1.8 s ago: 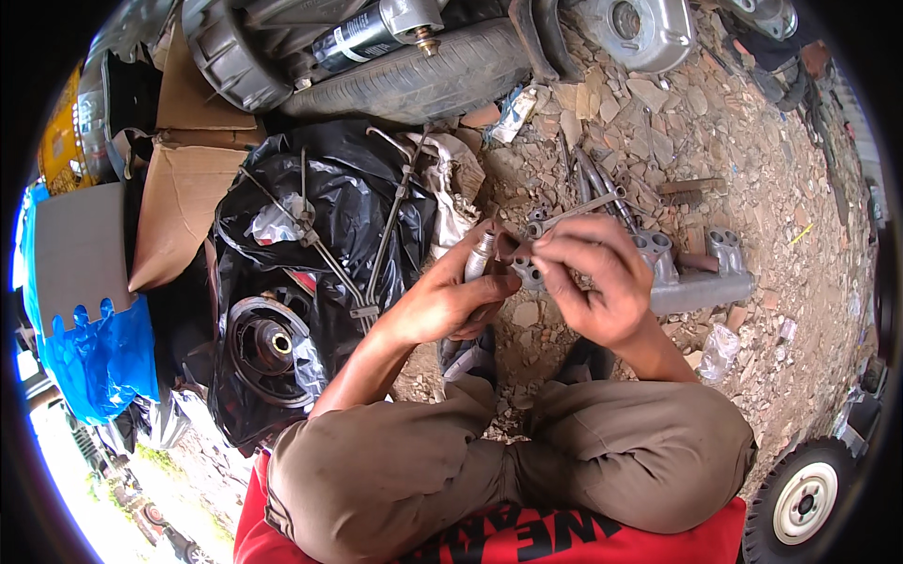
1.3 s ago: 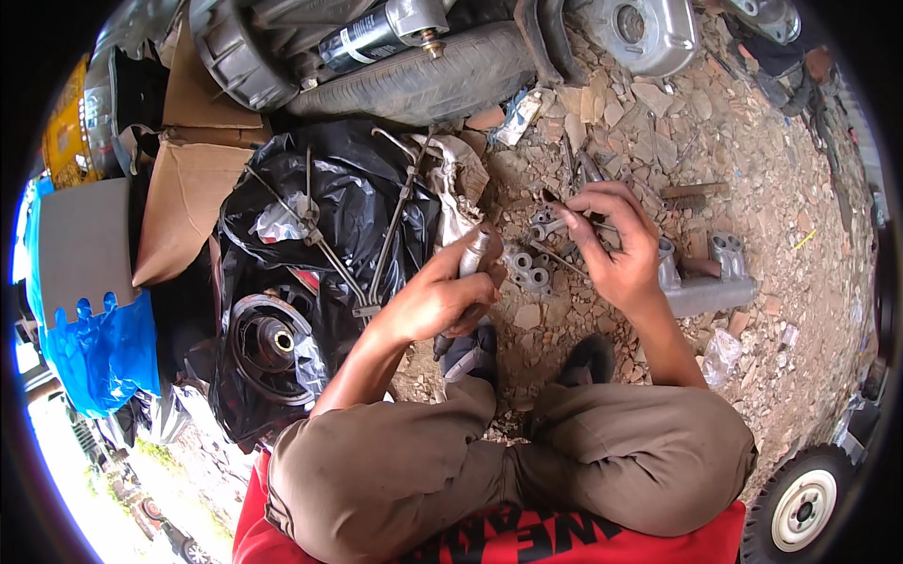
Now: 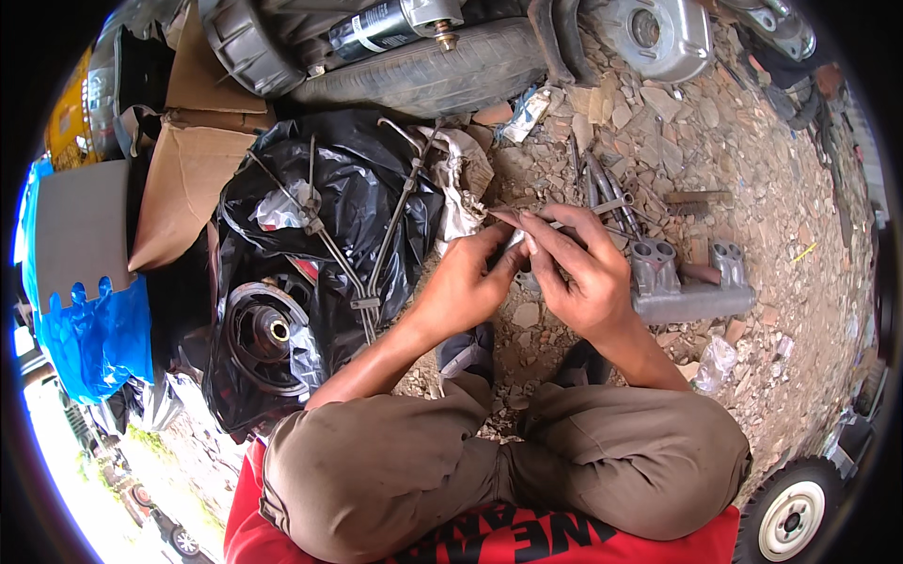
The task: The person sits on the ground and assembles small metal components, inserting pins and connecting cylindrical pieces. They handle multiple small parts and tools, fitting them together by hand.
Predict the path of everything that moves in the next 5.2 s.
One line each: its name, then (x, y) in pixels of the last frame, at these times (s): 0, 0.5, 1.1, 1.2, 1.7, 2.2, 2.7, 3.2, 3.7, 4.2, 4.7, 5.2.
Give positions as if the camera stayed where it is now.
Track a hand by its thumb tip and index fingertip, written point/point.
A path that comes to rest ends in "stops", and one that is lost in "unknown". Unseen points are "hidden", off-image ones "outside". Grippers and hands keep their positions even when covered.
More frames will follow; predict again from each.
cylindrical steel fuel injector: (508, 248) (508, 250) (515, 264) (506, 250) (511, 251) (499, 254) (453, 209) (498, 262) (445, 217) (490, 253) (494, 272) (470, 258)
folded piece of brown sandpaper: (511, 219) (517, 220) (519, 224) (515, 226) (514, 220) (505, 229) (561, 206) (515, 240) (514, 234) (512, 247) (504, 255) (548, 226)
left hand: (521, 252)/(519, 237) (518, 255)/(518, 241) (518, 265)/(521, 252) (515, 258)/(517, 244) (508, 255)/(511, 238) (514, 264)/(513, 249) (470, 211)/(465, 201) (516, 265)/(521, 236) (471, 230)/(480, 226) (505, 249)/(521, 258) (512, 274)/(521, 260) (504, 271)/(504, 264)
right hand: (539, 249)/(531, 216) (541, 248)/(537, 216) (537, 249)/(535, 222) (537, 248)/(535, 223) (535, 241)/(533, 217) (530, 250)/(528, 223) (585, 237)/(586, 209) (545, 265)/(543, 232) (546, 264)/(540, 235) (546, 267)/(541, 237) (545, 272)/(531, 245) (571, 248)/(572, 220)

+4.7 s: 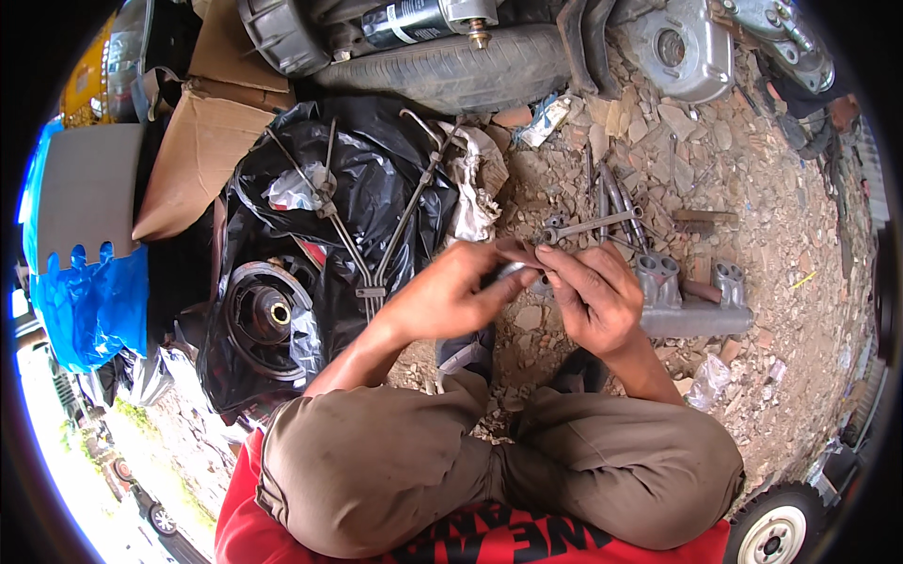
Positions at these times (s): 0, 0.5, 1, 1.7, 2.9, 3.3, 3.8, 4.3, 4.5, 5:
cylindrical steel fuel injector: (508, 271) (485, 255) (471, 268) (485, 282) (516, 237) (519, 240) (514, 237) (516, 240) stops
folded piece of brown sandpaper: (519, 255) (566, 230) (565, 235) (570, 249) hidden hidden hidden hidden hidden hidden
left hand: (526, 274)/(535, 261) (519, 270)/(518, 264) (518, 284)/(473, 282) (467, 190)/(512, 236) (462, 193)/(489, 194) (465, 194)/(484, 196) (460, 192)/(489, 191) (469, 197)/(506, 187) (471, 198)/(513, 190) (473, 212)/(521, 194)
right hand: (558, 275)/(547, 248) (586, 253)/(590, 226) (584, 253)/(582, 232) (570, 251)/(574, 232) (550, 264)/(539, 264) (557, 260)/(550, 286) (543, 273)/(535, 269) (528, 294)/(542, 262) (525, 300)/(546, 265) (525, 301)/(553, 295)

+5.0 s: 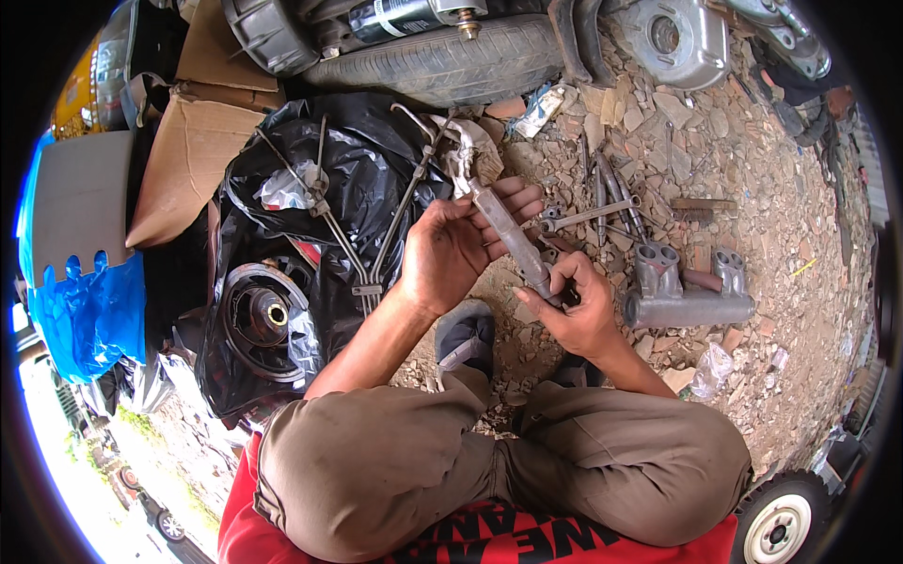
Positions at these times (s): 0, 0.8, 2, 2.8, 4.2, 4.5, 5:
cylindrical steel fuel injector: (512, 237) (515, 243) (523, 233) (541, 258) (529, 251) stops
left hand: (468, 203)/(517, 183) (498, 246)/(526, 202) (518, 252)/(529, 210) (528, 269)/(550, 231) (504, 220)/(530, 192) (497, 210)/(527, 192) (495, 218)/(521, 199)
right hand: (524, 293)/(553, 286) (534, 293)/(558, 300) (546, 260)/(547, 255) (547, 257)/(546, 256) (528, 279)/(552, 265) stops

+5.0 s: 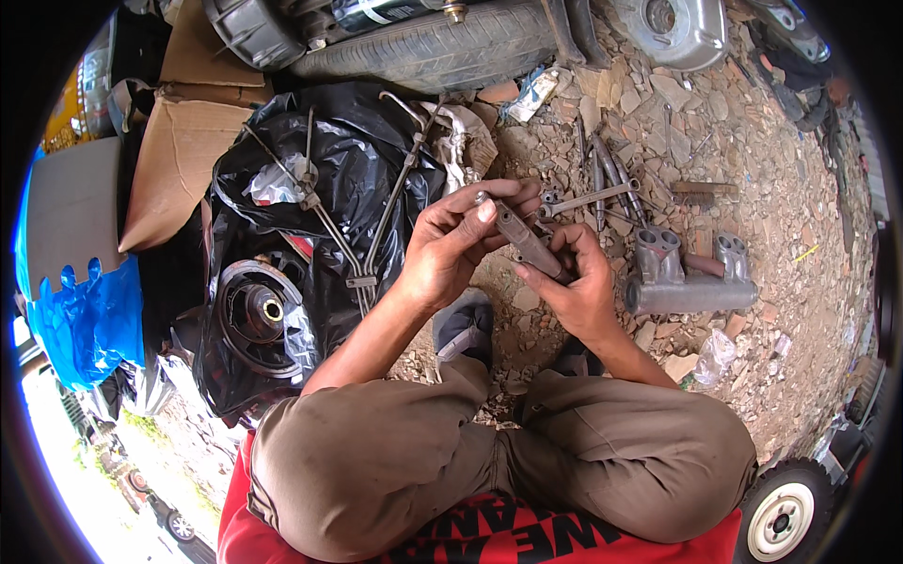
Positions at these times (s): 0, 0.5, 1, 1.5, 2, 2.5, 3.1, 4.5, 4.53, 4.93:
cylindrical steel fuel injector: (525, 238) (506, 226) (508, 216) (512, 234) (491, 222) (490, 226) (490, 218) (509, 264) (509, 264) (482, 212)
folded piece of brown sandpaper: hidden hidden hidden hidden (563, 231) (563, 231) (550, 237) (544, 247) (544, 247) (549, 259)
left hand: (486, 205)/(513, 184) (443, 172)/(461, 180) (432, 168)/(447, 185) (493, 221)/(484, 224) (500, 226)/(500, 247) (487, 217)/(499, 245) (504, 227)/(503, 237) (521, 270)/(517, 247) (522, 270)/(518, 247) (486, 219)/(498, 231)
right hand: (520, 269)/(550, 250) (527, 261)/(543, 236) (554, 245)/(557, 214) (563, 240)/(556, 221) (592, 201)/(592, 197) (561, 236)/(563, 223) (552, 229)/(542, 224) (539, 245)/(539, 230) (538, 245)/(538, 230) (550, 261)/(549, 249)

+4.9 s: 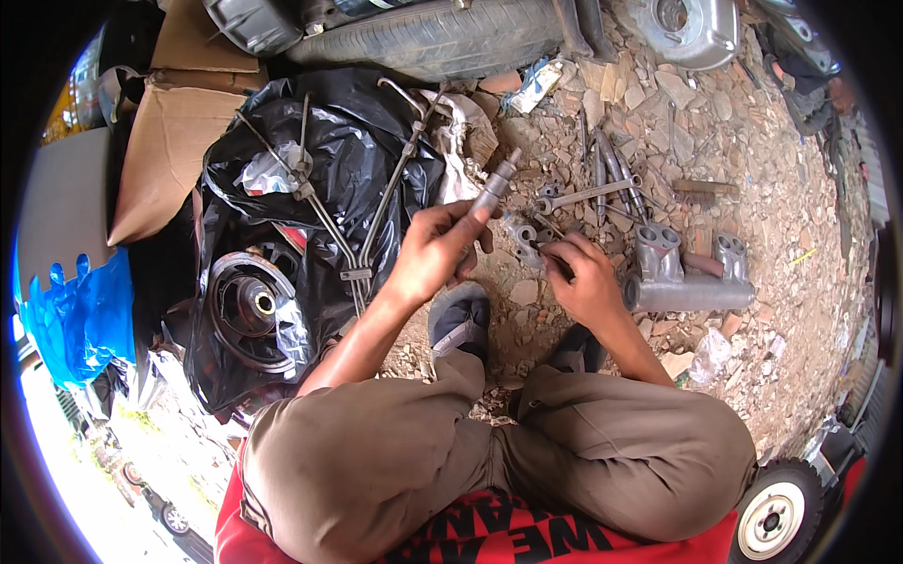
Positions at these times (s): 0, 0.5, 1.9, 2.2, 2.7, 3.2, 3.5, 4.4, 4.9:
cylindrical steel fuel injector: (483, 206) (521, 236) (504, 206) (511, 215) (513, 240) (505, 244) (503, 241) (506, 229) (505, 238)
folded piece of brown sandpaper: (550, 255) (542, 228) (542, 225) (561, 220) (530, 225) (524, 226) stops
left hand: (486, 214)/(498, 226) (522, 241)/(534, 244) (503, 215)/(517, 252) (510, 217)/(521, 252) (526, 250)/(522, 249) (519, 247)/(504, 245) (519, 246)/(499, 235) (509, 235)/(504, 240) (511, 242)/(503, 261)
right hand: (551, 257)/(550, 244) (553, 237)/(556, 221) (553, 238)/(552, 224) (562, 232)/(569, 219) (548, 243)/(543, 222) (540, 245)/(537, 223) stops

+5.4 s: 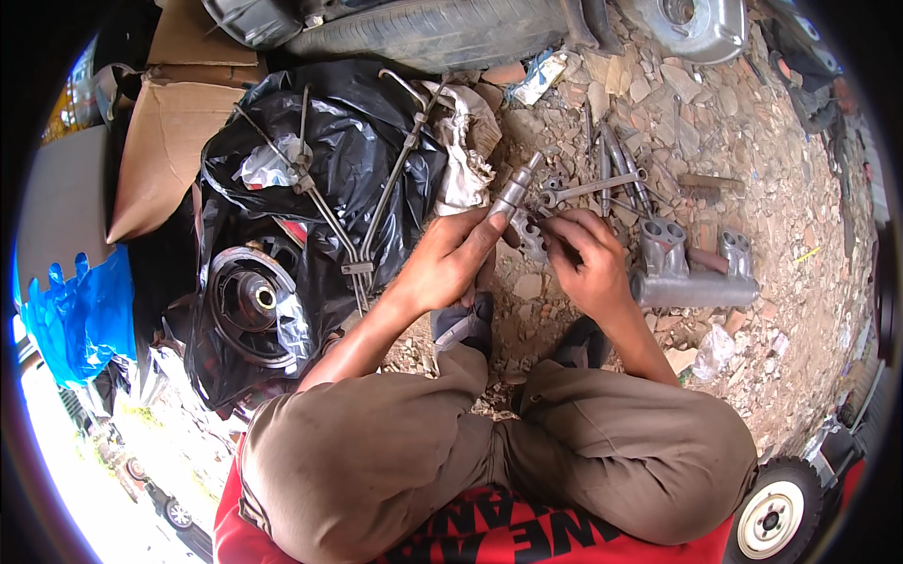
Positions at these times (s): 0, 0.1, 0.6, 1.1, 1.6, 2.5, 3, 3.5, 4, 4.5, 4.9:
cylindrical steel fuel injector: (502, 210) (498, 214) (514, 223) (517, 220) (519, 225) (503, 210) (528, 232) (505, 207) (517, 235) (501, 208) (513, 219)
left hand: (502, 217)/(508, 242) (503, 216)/(509, 226) (520, 235)/(515, 238) (517, 223)/(520, 244) (512, 216)/(534, 244) (503, 207)/(522, 231) (532, 238)/(532, 244) (499, 210)/(510, 240) (530, 243)/(523, 215) (506, 220)/(501, 198) (509, 223)/(514, 203)

